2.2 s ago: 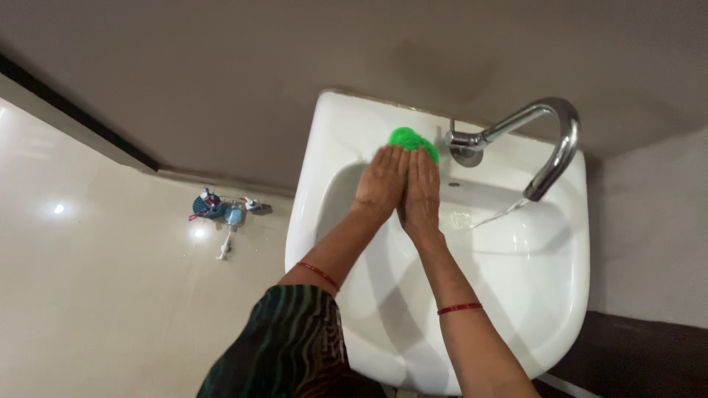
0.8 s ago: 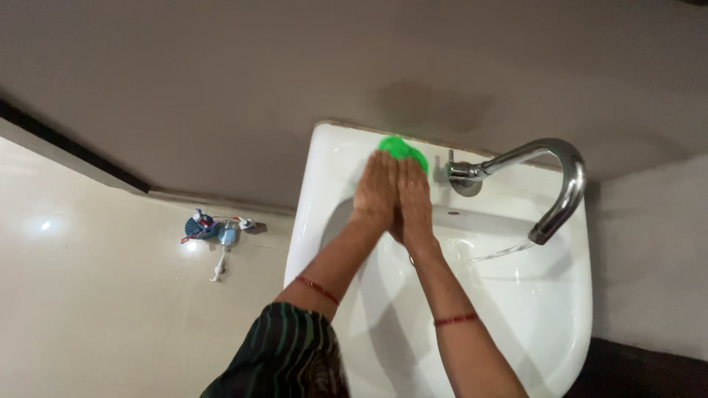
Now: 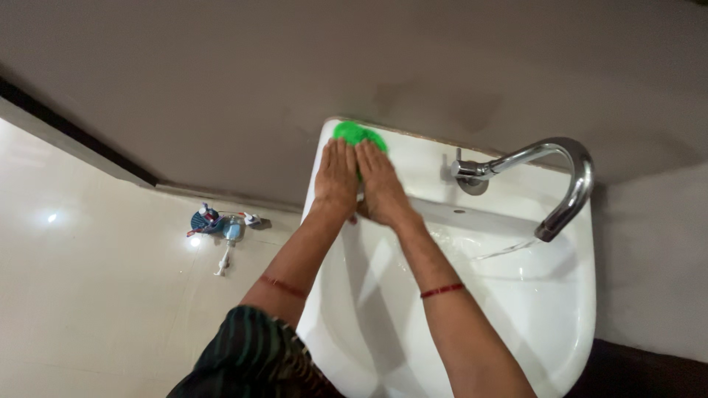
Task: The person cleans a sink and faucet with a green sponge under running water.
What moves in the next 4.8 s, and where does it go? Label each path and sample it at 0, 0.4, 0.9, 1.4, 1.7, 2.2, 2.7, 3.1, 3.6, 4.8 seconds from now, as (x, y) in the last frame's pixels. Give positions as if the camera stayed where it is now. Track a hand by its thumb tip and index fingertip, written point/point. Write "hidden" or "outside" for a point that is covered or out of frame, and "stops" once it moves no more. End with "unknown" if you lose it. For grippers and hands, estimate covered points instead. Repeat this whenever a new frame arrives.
green scrub sponge: (358, 139) (442, 185) (487, 202) (526, 203) (524, 193) (561, 187) (513, 183) (576, 210) (468, 198) (524, 167)
left hand: (346, 222)/(352, 148) (422, 241)/(434, 192) (464, 255)/(482, 213) (498, 246)/(520, 209) (510, 235)/(517, 201) (538, 228)/(549, 190) (513, 229)/(516, 188) (547, 249)/(567, 210) (448, 251)/(458, 209) (520, 192)/(520, 161)
right hand: (361, 210)/(364, 147) (418, 236)/(443, 190) (472, 249)/(493, 206) (509, 245)/(525, 206) (525, 233)/(529, 199) (553, 219)/(557, 187) (516, 218)/(513, 184) (549, 241)/(572, 209) (474, 242)/(470, 199) (539, 179)/(536, 155)

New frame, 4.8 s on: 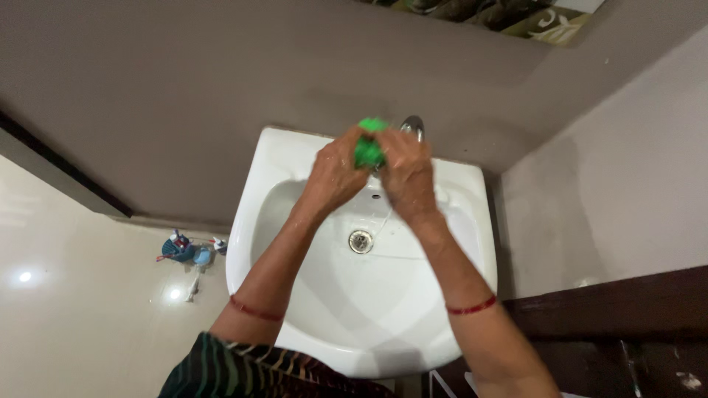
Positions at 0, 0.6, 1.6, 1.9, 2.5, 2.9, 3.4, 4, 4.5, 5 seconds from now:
green scrub sponge: (370, 145) (400, 120) (406, 121) (414, 133) (412, 122) (399, 121) (398, 114) (410, 134) (421, 139) (418, 135)
left hand: (370, 164)/(368, 141) (436, 145)/(421, 120) (443, 156)/(429, 129) (436, 186)/(422, 142) (437, 187)/(421, 133) (445, 144)/(424, 126) (440, 136)/(424, 120) (435, 187)/(421, 141) (419, 109)/(407, 92) (401, 154)/(418, 106)
right hand: (384, 153)/(373, 134) (403, 154)/(408, 136) (399, 164)/(407, 135) (397, 170)/(411, 142) (414, 162)/(423, 127) (396, 155)/(403, 137) (400, 140)/(404, 118) (392, 178)/(402, 148) (439, 127)/(418, 125) (419, 148)/(417, 119)

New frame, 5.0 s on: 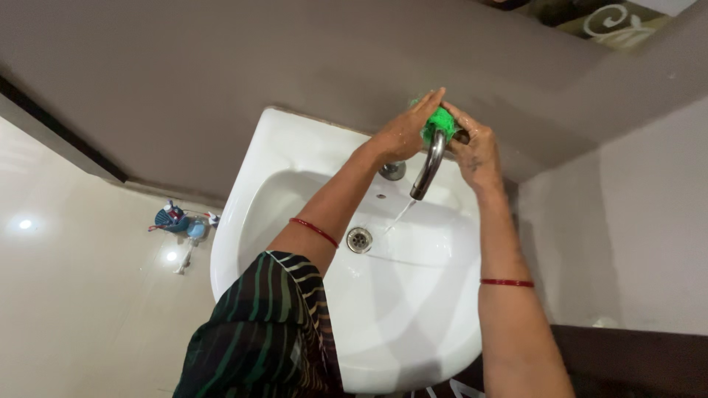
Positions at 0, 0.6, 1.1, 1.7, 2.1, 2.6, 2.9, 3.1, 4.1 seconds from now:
green scrub sponge: (439, 123) (437, 124) (422, 153) (421, 154) (440, 135) (438, 134) (420, 154) (427, 148) (420, 151)
left hand: (418, 141)/(444, 90) (415, 134)/(439, 101) (407, 168)/(417, 129) (403, 163)/(414, 130) (429, 127)/(441, 105) (426, 130)/(436, 115) (408, 149)/(418, 129) (414, 154)/(425, 131) (409, 154)/(416, 127)
right hand: (439, 137)/(441, 104) (444, 128)/(443, 113) (422, 158)/(423, 149) (416, 155)/(416, 150) (435, 143)/(435, 140) (435, 141)/(436, 143) (416, 155)/(418, 152) (425, 150)/(429, 143) (416, 156)/(416, 150)

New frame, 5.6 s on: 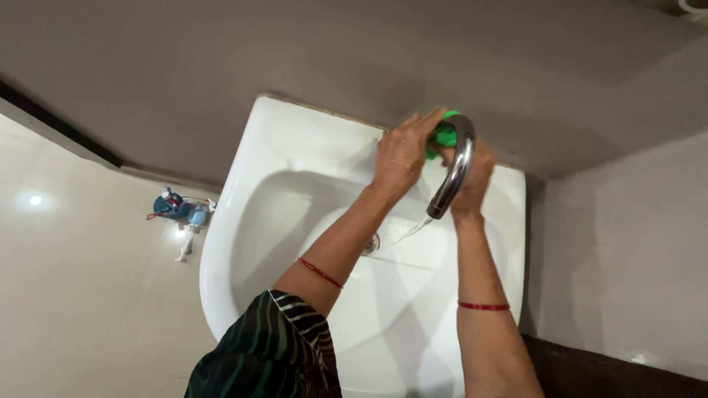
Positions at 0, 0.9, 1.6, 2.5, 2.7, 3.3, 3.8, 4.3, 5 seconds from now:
green scrub sponge: (444, 134) (430, 159) (429, 154) (445, 173) (409, 180) (376, 165) (351, 159) (348, 122) (300, 140)
left hand: (422, 138)/(435, 115) (423, 159)/(431, 134) (412, 163)/(421, 136) (436, 227)/(434, 191) (423, 221)/(426, 187) (377, 198)/(363, 169) (375, 183)/(351, 155) (362, 151)/(357, 127) (322, 165)/(306, 142)
right hand: (436, 149)/(433, 152) (426, 162)/(427, 153) (426, 159)/(427, 160) (434, 208)/(436, 189) (392, 220)/(405, 194) (347, 211)/(363, 167) (326, 206)/(346, 168) (312, 170)/(332, 130) (280, 190)/(290, 145)

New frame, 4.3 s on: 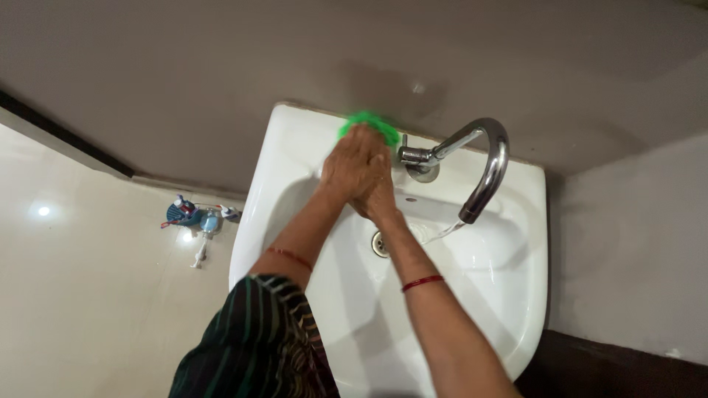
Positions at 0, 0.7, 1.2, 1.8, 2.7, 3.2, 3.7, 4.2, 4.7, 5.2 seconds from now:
green scrub sponge: (368, 129) (321, 149) (327, 121) (373, 165) (466, 188) (504, 182) (468, 178) (444, 192) (365, 180) (342, 196)
left hand: (384, 158)/(377, 133) (344, 174)/(325, 150) (345, 150)/(330, 125) (385, 194)/(378, 174) (490, 222)/(473, 193) (522, 209)/(501, 187) (487, 221)/(457, 191) (457, 220)/(444, 200) (376, 206)/(358, 181) (370, 211)/(348, 194)
right hand: (334, 178)/(353, 138) (303, 201)/(313, 155) (305, 172)/(319, 129) (357, 204)/(373, 174) (465, 213)/(467, 186) (480, 214)/(499, 183) (450, 210)/(459, 180) (441, 207)/(437, 196) (353, 196)/(362, 177) (345, 207)/(351, 192)

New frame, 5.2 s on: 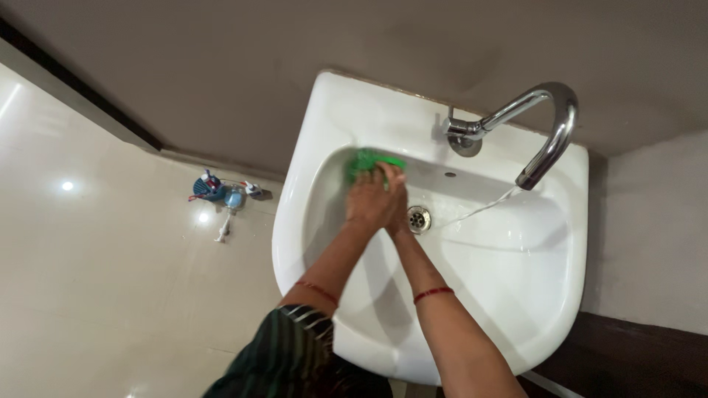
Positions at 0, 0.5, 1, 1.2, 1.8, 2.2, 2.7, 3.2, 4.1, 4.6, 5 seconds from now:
green scrub sponge: (372, 166) (373, 177) (381, 218) (374, 184) (342, 169) (332, 217) (343, 280) (428, 318) (414, 307) (446, 315) (365, 295)
left hand: (400, 180)/(377, 165) (410, 192)/(394, 174) (383, 255)/(381, 245) (369, 232)/(367, 214) (341, 226)/(339, 194) (361, 233)/(355, 205) (372, 287)/(379, 264) (467, 331)/(438, 320) (450, 327)/(410, 344) (483, 336)/(462, 318) (379, 315)/(386, 294)
right hand: (374, 177)/(379, 164) (376, 191)/(375, 180) (393, 227)/(384, 210) (378, 192)/(381, 185) (339, 195)/(341, 174) (348, 252)/(353, 230) (364, 276)/(357, 264) (446, 338)/(445, 326) (429, 316)/(430, 315) (464, 326)/(452, 313) (378, 311)/(380, 312)

